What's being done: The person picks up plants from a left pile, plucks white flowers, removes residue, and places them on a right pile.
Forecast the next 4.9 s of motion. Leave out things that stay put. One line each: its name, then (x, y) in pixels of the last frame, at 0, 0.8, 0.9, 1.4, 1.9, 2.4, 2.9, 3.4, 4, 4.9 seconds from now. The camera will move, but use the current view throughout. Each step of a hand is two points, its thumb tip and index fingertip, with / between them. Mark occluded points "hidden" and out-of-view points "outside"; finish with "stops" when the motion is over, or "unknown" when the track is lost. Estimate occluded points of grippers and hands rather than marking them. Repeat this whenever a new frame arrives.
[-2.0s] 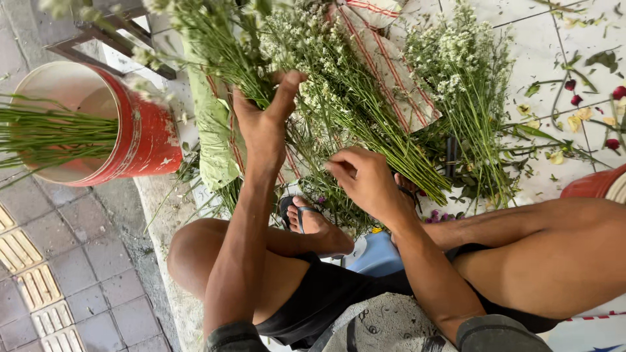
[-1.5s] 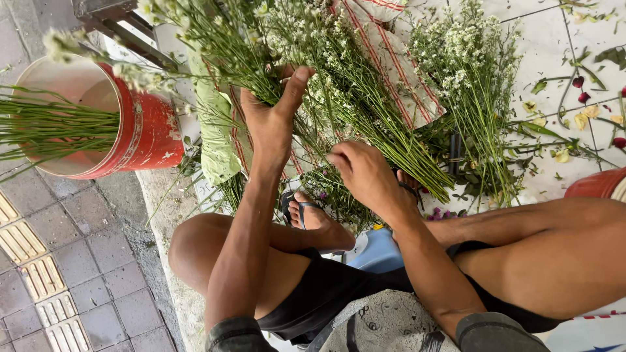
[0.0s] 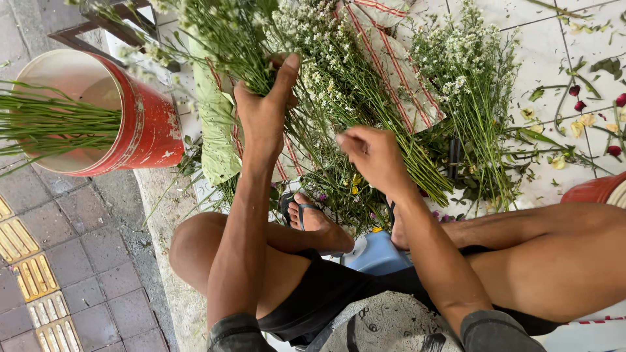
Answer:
bunch of white flower stems: (240, 54) (236, 49) (228, 46) (241, 54) (280, 62) (282, 63) (278, 61) (273, 47) (293, 45) (382, 77)
left hand: (295, 64)/(291, 76) (289, 59)/(283, 69) (282, 56)/(280, 69) (284, 71)/(286, 76) (336, 92)/(332, 80) (324, 83)/(329, 71) (319, 82)/(326, 74) (325, 83)/(306, 62) (277, 114)/(273, 100) (240, 116)/(253, 119)
right hand: (340, 142)/(340, 146) (329, 138)/(329, 132) (335, 141)/(333, 136) (330, 154)/(323, 150) (354, 139)/(353, 144) (360, 146)/(357, 137) (338, 139)/(339, 137) (331, 136)/(329, 124) (350, 150)/(346, 141) (435, 119)/(425, 111)

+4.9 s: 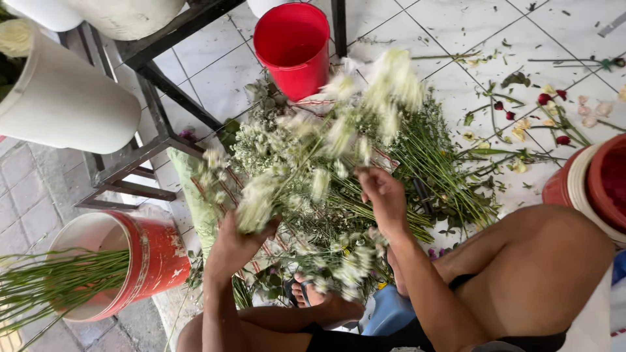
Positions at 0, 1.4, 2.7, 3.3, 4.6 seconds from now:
bunch of white flower stems: (318, 156) (379, 202) (405, 184) (401, 188) (356, 115)
left hand: (219, 222)/(233, 220) (315, 224)/(326, 200) (389, 184)/(396, 181) (386, 181)/(400, 177) (270, 65)/(248, 49)
right hand: (363, 176)/(356, 172) (366, 201)/(366, 197) (431, 190)/(430, 181) (417, 189)/(417, 187) (324, 172)/(323, 167)

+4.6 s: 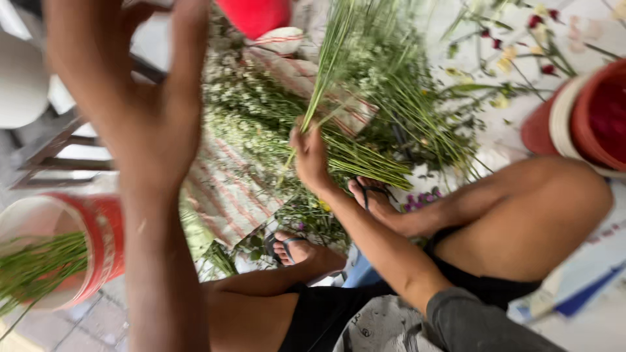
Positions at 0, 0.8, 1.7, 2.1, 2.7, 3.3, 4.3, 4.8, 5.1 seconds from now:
bunch of white flower stems: (328, 59) (362, 81) (327, 88) (324, 72) (225, 131) (219, 129) (193, 165) (186, 158) (182, 165)
left hand: outside (170, 180)/(139, 158) (158, 176)/(137, 178) (172, 173)/(146, 151) (253, 156)/(255, 152) (256, 153)/(255, 161) (266, 154)/(259, 143) (265, 151)/(261, 152) (255, 151)/(252, 154)
right hand: (296, 131)/(294, 125) (369, 134)/(373, 139) (370, 116)/(369, 116) (356, 116)/(355, 120) (300, 172)/(294, 170) (299, 173)/(294, 169) (294, 162)/(290, 154) (279, 157)/(276, 152) (299, 156)/(297, 153)

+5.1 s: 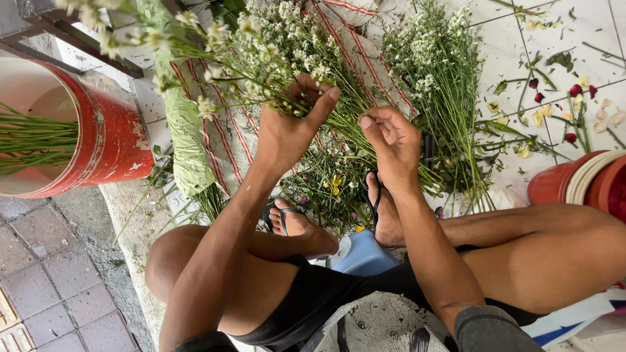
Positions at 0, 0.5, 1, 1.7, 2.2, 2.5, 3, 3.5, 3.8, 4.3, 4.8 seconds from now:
bunch of white flower stems: (254, 78) (269, 75) (257, 78) (286, 81) (282, 83) (285, 76) (279, 77) (299, 75) (298, 75) (322, 80) (316, 81)
left hand: (338, 95)/(330, 98) (342, 103)/(335, 109) (335, 95)/(328, 101) (350, 111)/(344, 113) (353, 113)/(350, 113) (352, 110)/(346, 110) (347, 104)/(339, 106) (349, 112)/(343, 112) (345, 114)/(342, 112) (342, 121)/(337, 109) (345, 112)/(339, 113)
right hand: (364, 122)/(362, 118) (349, 138)/(345, 136) (356, 136)/(352, 130) (359, 118)/(345, 114) (366, 120)/(361, 122) (352, 128)/(359, 121) (366, 130)/(361, 128) (356, 106)/(358, 102) (353, 108)/(356, 104) (367, 119)/(371, 110) (382, 114)/(374, 118)

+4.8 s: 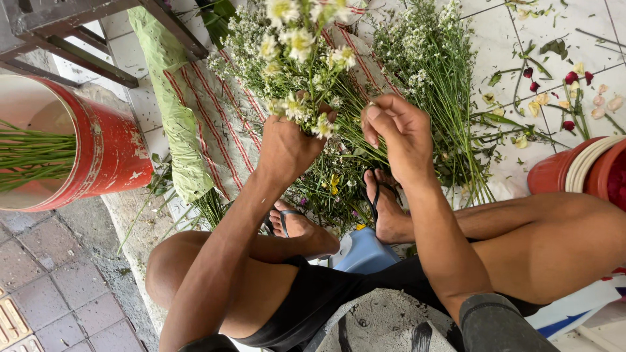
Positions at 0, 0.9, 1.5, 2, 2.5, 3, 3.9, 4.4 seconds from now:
bunch of white flower stems: (303, 83) (284, 182) (227, 91) (265, 66) (274, 64) (275, 66) (271, 70) (262, 72)
left hand: (334, 112)/(329, 114) (349, 126)/(349, 126) (311, 87)/(296, 61) (320, 103)/(318, 98) (316, 87)/(310, 93) (341, 97)/(324, 124) (326, 97)/(306, 132) (313, 92)/(302, 116)
right hand: (370, 112)/(363, 117) (363, 144)/(356, 140) (332, 140)/(326, 139) (331, 138)/(325, 133) (321, 138)/(323, 128) (328, 134)/(335, 114) (330, 133)/(337, 123) (321, 141)/(325, 140)

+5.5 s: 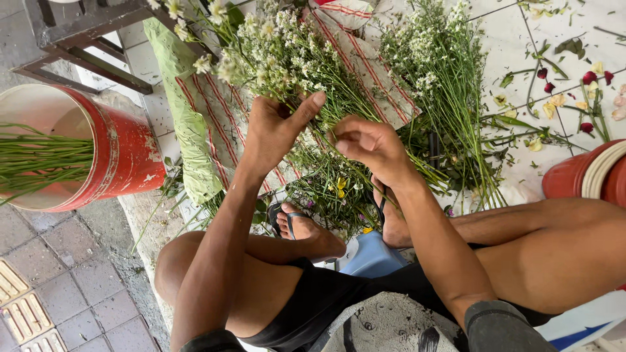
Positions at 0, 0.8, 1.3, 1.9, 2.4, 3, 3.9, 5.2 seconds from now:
bunch of white flower stems: (264, 78) (260, 72) (283, 72) (278, 72) (261, 74) (247, 76) (260, 74) (270, 88)
left hand: (321, 99)/(310, 126) (321, 85)/(311, 119) (321, 95)/(323, 108) (313, 91)/(328, 112) (319, 84)/(310, 79) (303, 76)/(304, 93) (316, 90)/(317, 96) (327, 111)/(324, 97)
right hand: (336, 147)/(330, 136) (340, 139)/(337, 137) (326, 137)/(321, 134) (322, 136)/(320, 132) (319, 127)/(318, 122) (331, 129)/(326, 123) (338, 142)/(327, 131) (337, 152)/(328, 141)

